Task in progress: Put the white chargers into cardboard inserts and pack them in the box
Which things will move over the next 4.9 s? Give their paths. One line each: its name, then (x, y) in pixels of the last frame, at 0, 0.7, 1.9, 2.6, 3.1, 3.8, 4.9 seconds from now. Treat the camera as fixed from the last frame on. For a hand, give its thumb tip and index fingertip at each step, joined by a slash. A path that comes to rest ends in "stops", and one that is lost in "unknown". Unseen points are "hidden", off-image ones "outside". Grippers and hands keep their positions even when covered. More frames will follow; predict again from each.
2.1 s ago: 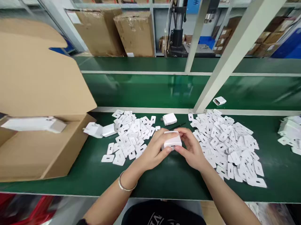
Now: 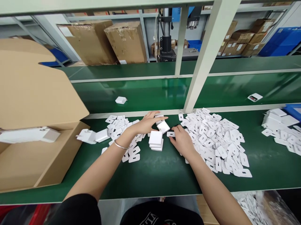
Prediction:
white charger: (163, 127) (153, 128) (154, 146) (158, 137) (158, 138) (160, 138) (156, 136)
white slotted insert: (171, 134) (169, 130) (156, 151) hidden hidden hidden hidden
left hand: (158, 131)/(167, 119) (146, 124)/(158, 119) (156, 152)/(158, 136) (158, 146)/(155, 129) (159, 146)/(157, 132) (161, 146)/(158, 131) (159, 145)/(159, 129)
right hand: (172, 135)/(171, 131) (174, 128)/(169, 128) (159, 148)/(157, 134) (162, 145)/(162, 127) (165, 144)/(162, 129) (162, 143)/(163, 129) (164, 134)/(163, 130)

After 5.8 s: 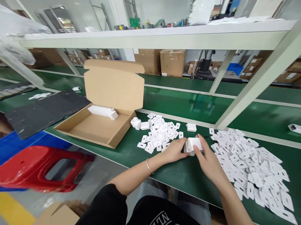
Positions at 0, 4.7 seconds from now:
left hand: (189, 154)/(188, 145) (130, 112)/(116, 106)

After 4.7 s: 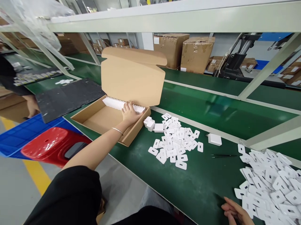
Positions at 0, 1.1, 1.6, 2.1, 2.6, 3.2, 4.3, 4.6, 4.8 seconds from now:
white charger: (215, 139) (215, 139) (215, 139) (215, 139) (215, 139) (216, 143) (204, 158) (210, 162) (211, 164)
white slotted insert: hidden hidden hidden hidden (243, 200) (237, 209) (217, 161) (213, 165) (213, 168)
left hand: (144, 111)/(131, 102) (143, 118)/(144, 112) (141, 123)/(143, 113) (141, 125)/(144, 116) (139, 120)/(144, 117) (213, 146)/(214, 135) (205, 150)/(210, 156) (213, 161)/(214, 161) (214, 166)/(219, 163)

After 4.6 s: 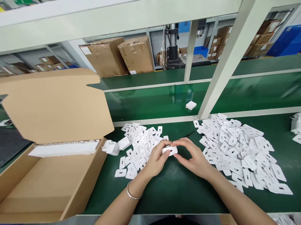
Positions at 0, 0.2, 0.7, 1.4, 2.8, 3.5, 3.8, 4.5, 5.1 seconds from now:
white charger: (168, 150) (170, 151) (172, 148) (173, 153) (67, 153) (91, 150) (94, 149) (94, 144) (94, 142)
left hand: (169, 148)/(174, 146) (170, 152)/(175, 146) (170, 152)/(175, 141) (170, 152)/(179, 146) (78, 153)/(66, 154) (90, 157)/(90, 143) (96, 156)/(93, 135) (98, 150)/(93, 132) (92, 149)/(94, 133)
right hand: (176, 152)/(172, 144) (176, 149)/(174, 140) (177, 147)/(174, 144) (175, 147)/(172, 148) (172, 152)/(172, 137) (113, 200)/(98, 182) (84, 206)/(75, 179) (83, 211)/(75, 182) (85, 207)/(76, 183)

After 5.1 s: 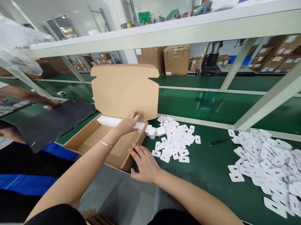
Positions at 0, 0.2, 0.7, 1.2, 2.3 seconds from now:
white charger: hidden hidden (159, 107) (159, 107) (219, 134)
left hand: (137, 130)/(141, 118) (142, 129)/(146, 122) (164, 162)/(167, 158) (177, 122)/(175, 116) (223, 138)/(220, 128)
right hand: (131, 170)/(129, 151) (147, 161)/(143, 150) (236, 177)/(235, 167) (237, 179)/(231, 171) (238, 175)/(238, 171)

